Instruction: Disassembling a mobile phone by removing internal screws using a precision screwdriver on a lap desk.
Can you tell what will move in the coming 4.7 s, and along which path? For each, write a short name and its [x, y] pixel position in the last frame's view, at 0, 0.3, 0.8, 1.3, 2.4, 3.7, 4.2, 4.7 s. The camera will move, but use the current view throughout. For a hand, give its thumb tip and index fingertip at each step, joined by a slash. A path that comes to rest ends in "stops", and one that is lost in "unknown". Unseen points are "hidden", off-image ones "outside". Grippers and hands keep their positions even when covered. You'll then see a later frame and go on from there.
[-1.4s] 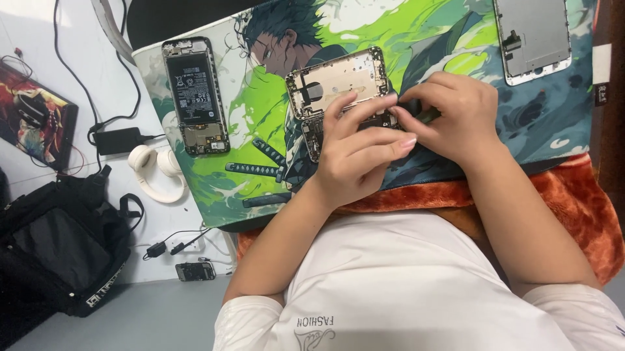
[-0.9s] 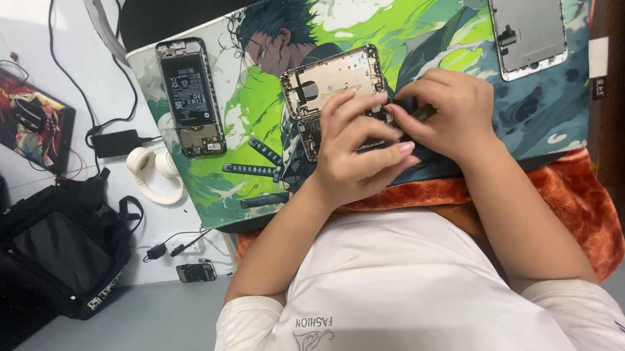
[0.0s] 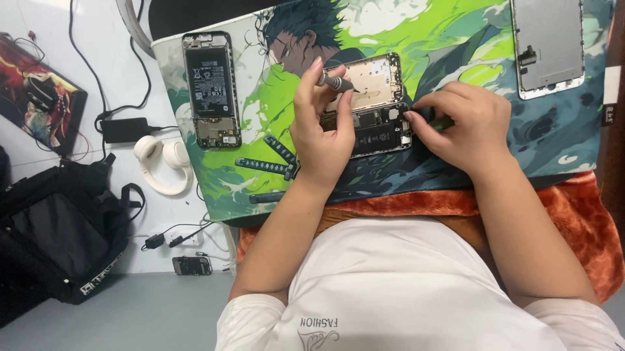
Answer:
gray precision screwdriver: [338, 83] [351, 80] [392, 108] [391, 110] [406, 138] [407, 140] [416, 148] [317, 84]
left hand: [351, 95]/[319, 65] [361, 93]/[335, 62] [402, 115]/[386, 88] [401, 116]/[385, 90] [410, 142]/[415, 121] [421, 167]/[431, 167] [423, 158]/[443, 152] [328, 91]/[289, 67]

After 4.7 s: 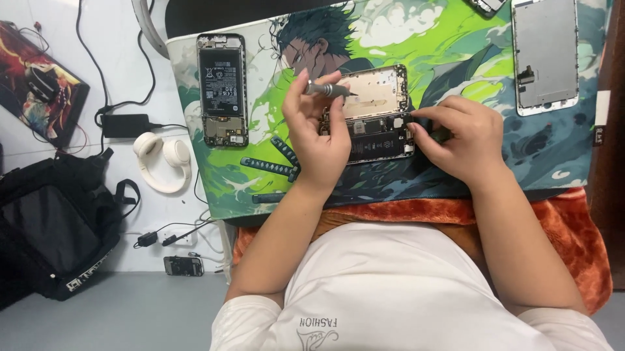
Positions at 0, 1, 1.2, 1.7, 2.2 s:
gray precision screwdriver: [331, 90] [349, 95] stops
left hand: [340, 98]/[306, 72] [366, 103]/[329, 75] [366, 103]/[328, 76] stops
right hand: [414, 120]/[414, 113] [382, 111]/[387, 103] stops

